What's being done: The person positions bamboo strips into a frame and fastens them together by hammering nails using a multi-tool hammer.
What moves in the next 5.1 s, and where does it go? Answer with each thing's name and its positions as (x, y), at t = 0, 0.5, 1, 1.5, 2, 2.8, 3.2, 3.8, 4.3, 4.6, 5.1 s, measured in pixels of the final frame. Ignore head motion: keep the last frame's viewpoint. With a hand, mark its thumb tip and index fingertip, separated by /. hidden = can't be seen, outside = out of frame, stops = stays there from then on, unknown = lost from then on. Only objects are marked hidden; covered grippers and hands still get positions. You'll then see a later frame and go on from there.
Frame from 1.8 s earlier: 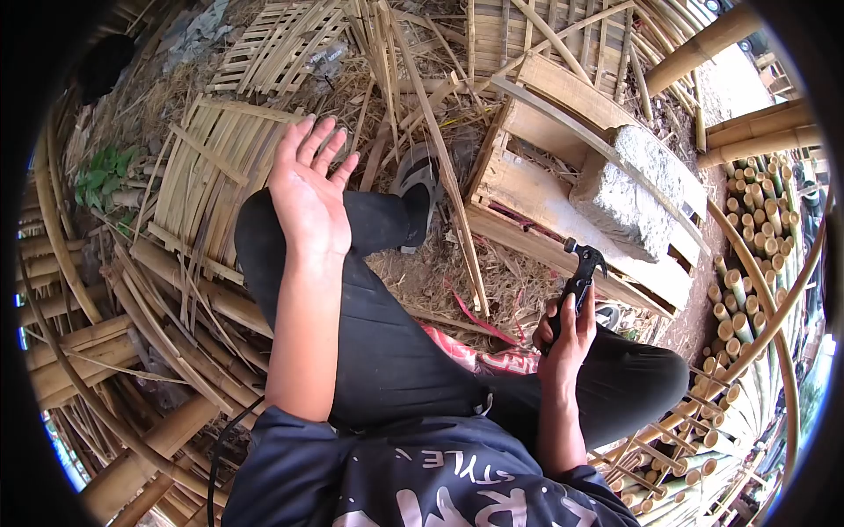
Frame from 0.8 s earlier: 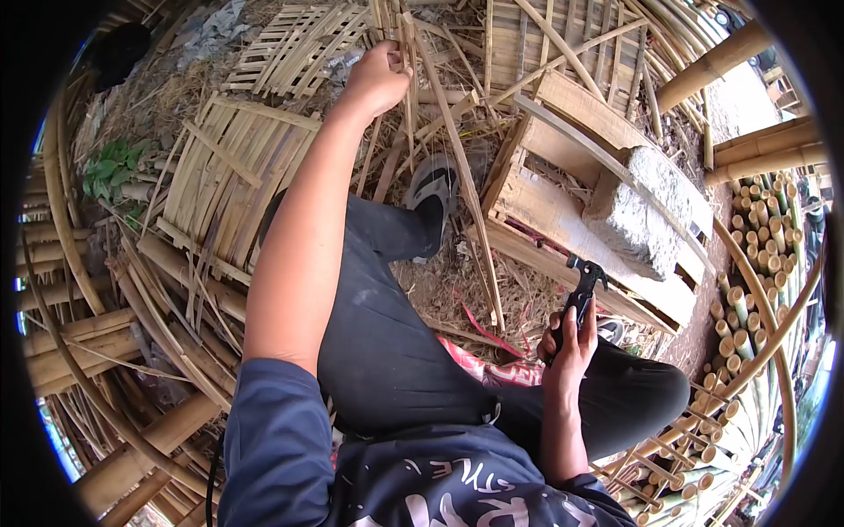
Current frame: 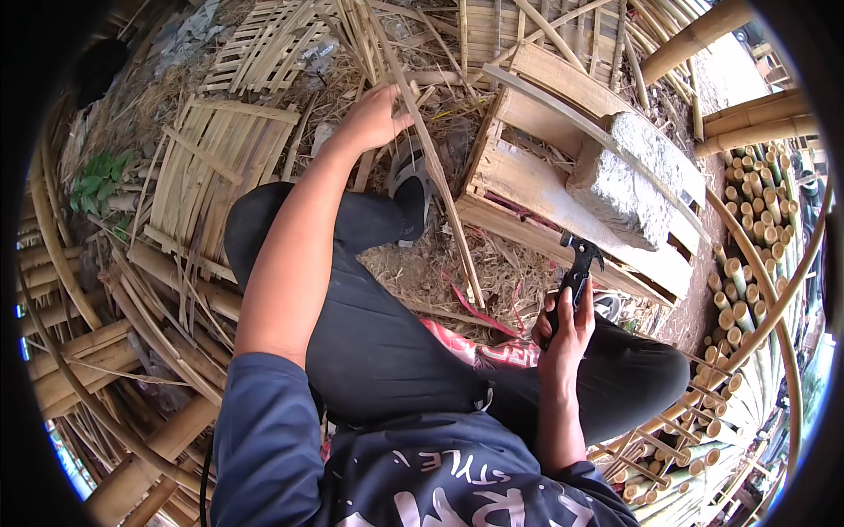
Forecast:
slatted bamboo frame: (393, 86) (357, 96) (347, 97) (361, 100) (360, 87) (336, 95) (346, 83) (319, 110) (349, 108) (307, 126) (307, 126)
left hand: (414, 119)/(406, 94) (391, 93)/(381, 93) (380, 89)/(382, 92) (413, 109)/(409, 113) (439, 142)/(441, 136) (404, 116)/(401, 114) (406, 120)/(413, 120) (393, 121)/(411, 132) (385, 129)/(390, 134) (333, 106)/(349, 118) (351, 149)/(366, 152)

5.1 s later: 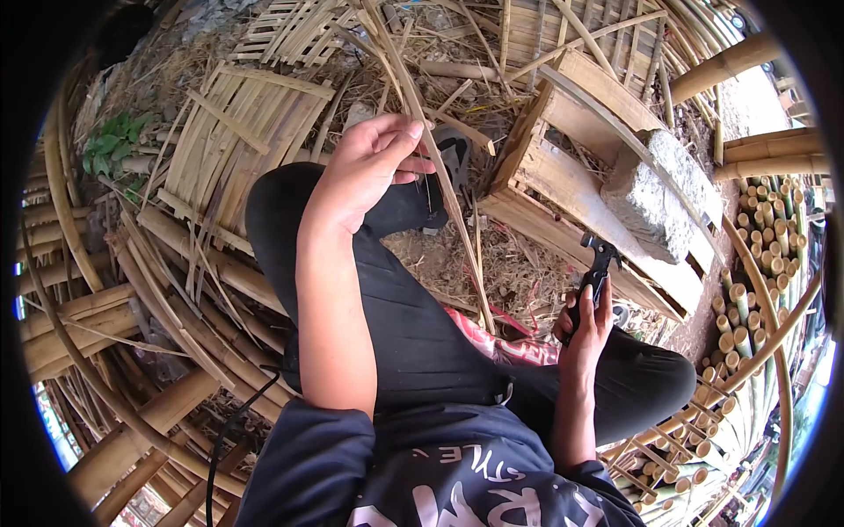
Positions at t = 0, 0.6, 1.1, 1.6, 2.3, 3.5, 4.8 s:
black multi-tool hammer: (593, 277) (595, 277) (594, 273) (599, 275) (601, 268) (608, 276) (619, 280)
slatted bamboo frame: (409, 90) (409, 90) (409, 90) (409, 90) (409, 90) (481, 93) (498, 65)
left hand: (420, 124)/(429, 130) (395, 120)/(400, 128) (345, 67)/(345, 108) (294, 37)/(280, 77) (364, 50)/(362, 75) (368, 158)/(375, 171) (412, 98)/(415, 99)
right hand: (588, 288)/(600, 270) (591, 287)/(599, 269) (588, 284)/(599, 267) (593, 286)/(604, 268) (596, 276)/(605, 264) (605, 286)/(614, 276) (614, 291)/(621, 278)

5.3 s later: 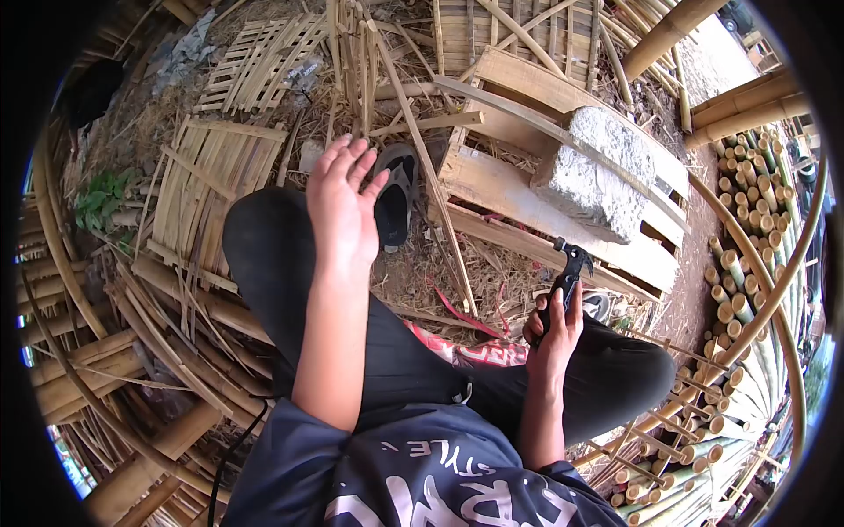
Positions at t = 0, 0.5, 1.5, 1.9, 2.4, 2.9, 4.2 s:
black multi-tool hammer: (564, 281) (572, 284) (571, 277) (568, 276) (566, 275) (566, 275) (647, 308)
slatted bamboo frame: (380, 92) (376, 92) (373, 100) (371, 94) (369, 93) (362, 108) (420, 99)
left hand: (343, 145)/(350, 138) (397, 125)/(412, 129) (337, 116)/(347, 128) (345, 114)/(353, 131) (355, 109)/(371, 117) (350, 114)/(359, 122) (347, 90)/(363, 107)
right hand: (558, 292)/(570, 275) (565, 293)/(580, 276) (563, 285)/(581, 271) (559, 283)/(579, 268) (557, 282)/(578, 267) (554, 281)/(575, 266) (640, 312)/(657, 298)

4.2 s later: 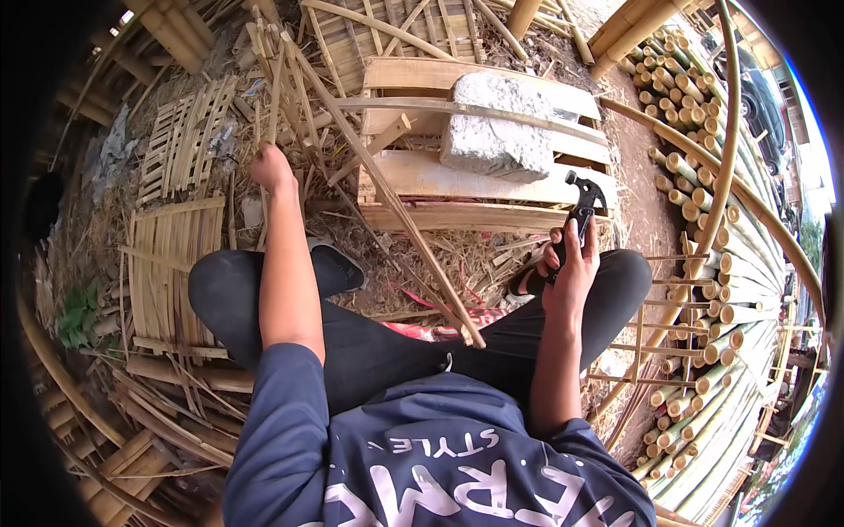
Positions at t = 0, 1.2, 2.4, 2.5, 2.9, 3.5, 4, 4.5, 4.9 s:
black multi-tool hammer: (579, 219) (682, 338) (597, 257) (573, 259) (563, 254) (559, 260) (493, 260) (433, 202) (377, 173)
slatted bamboo frame: (323, 125) (511, 207) (479, 199) (476, 197) (458, 189) (482, 181) (465, 177) (448, 171) (447, 171)
left hand: (261, 139)/(279, 150) (516, 128)/(505, 146) (408, 171)/(403, 171) (401, 179)/(394, 182) (404, 190)/(393, 181) (415, 129)/(387, 150) (457, 262)/(447, 258) (347, 173)/(330, 187) (337, 160)/(338, 180)
right hand: (571, 223)/(587, 207) (665, 348)/(691, 330) (582, 273)/(611, 239) (557, 276)/(583, 238) (549, 271)/(573, 243) (544, 280)/(566, 251) (483, 283)/(501, 244) (442, 220)/(442, 189) (383, 186)/(388, 165)

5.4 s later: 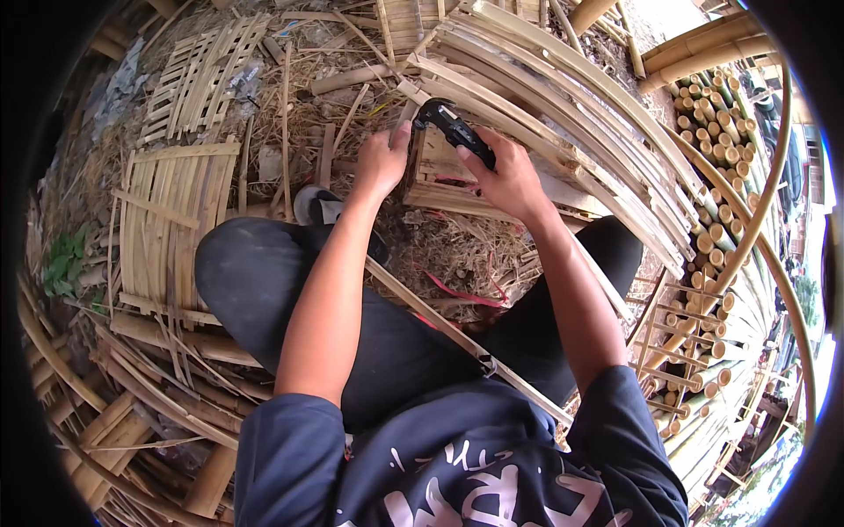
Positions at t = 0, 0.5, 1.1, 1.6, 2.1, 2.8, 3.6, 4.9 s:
black multi-tool hammer: (458, 132) (459, 138) (456, 139) (460, 132) (465, 127) (462, 132) (476, 127) (471, 185)
slatted bamboo frame: (521, 161) (515, 156) (501, 150) (500, 142) (501, 137) (504, 137) (514, 145) (525, 154)
right hand: (461, 151)/(471, 141) (463, 159)/(473, 146) (460, 157)/(470, 152) (461, 152)/(474, 152) (463, 147)/(472, 142) (462, 151)/(471, 146) (480, 149)/(490, 139) (488, 188)/(457, 175)

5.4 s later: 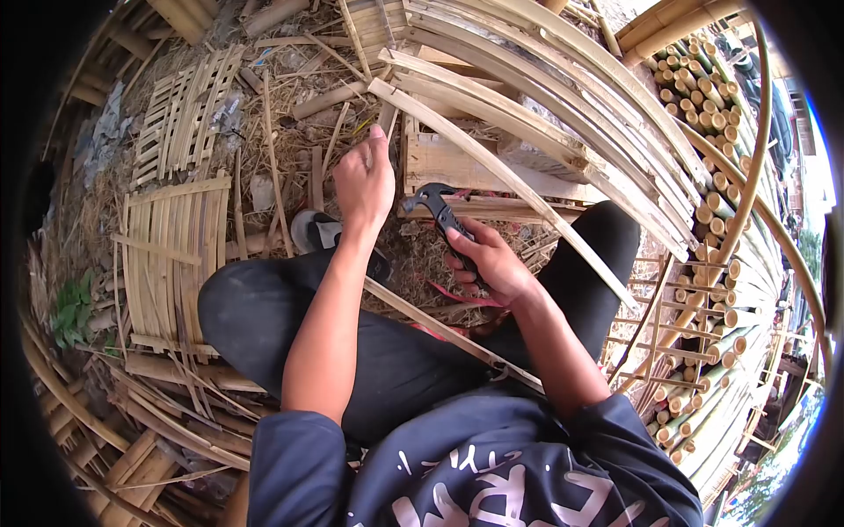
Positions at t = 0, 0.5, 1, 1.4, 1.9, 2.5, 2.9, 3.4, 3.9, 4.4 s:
black multi-tool hammer: (448, 224) (462, 118) (428, 97) (434, 76) (432, 57) (447, 78) (441, 64) (454, 78) (434, 108) (445, 106)
slatted bamboo frame: (508, 155) (512, 139) (511, 133) (511, 129) (513, 130) (514, 130) (514, 132) (510, 131) (511, 134) (515, 135)
left hand: (377, 128)/(380, 170) (372, 126)/(378, 169) (378, 124)/(387, 161) (384, 123)/(390, 157) (391, 121)/(388, 166) (404, 125)/(398, 156) (403, 131)/(392, 161) (401, 131)/(395, 163) (406, 136)/(403, 153) (413, 140)/(407, 150)
right hand: (449, 233)/(436, 227) (481, 131)/(488, 120) (426, 78)/(468, 73) (426, 56)/(481, 56) (418, 32)/(465, 31) (441, 53)/(481, 50) (445, 32)/(475, 39) (460, 54)/(508, 61) (441, 98)/(486, 94) (448, 92)/(491, 86)

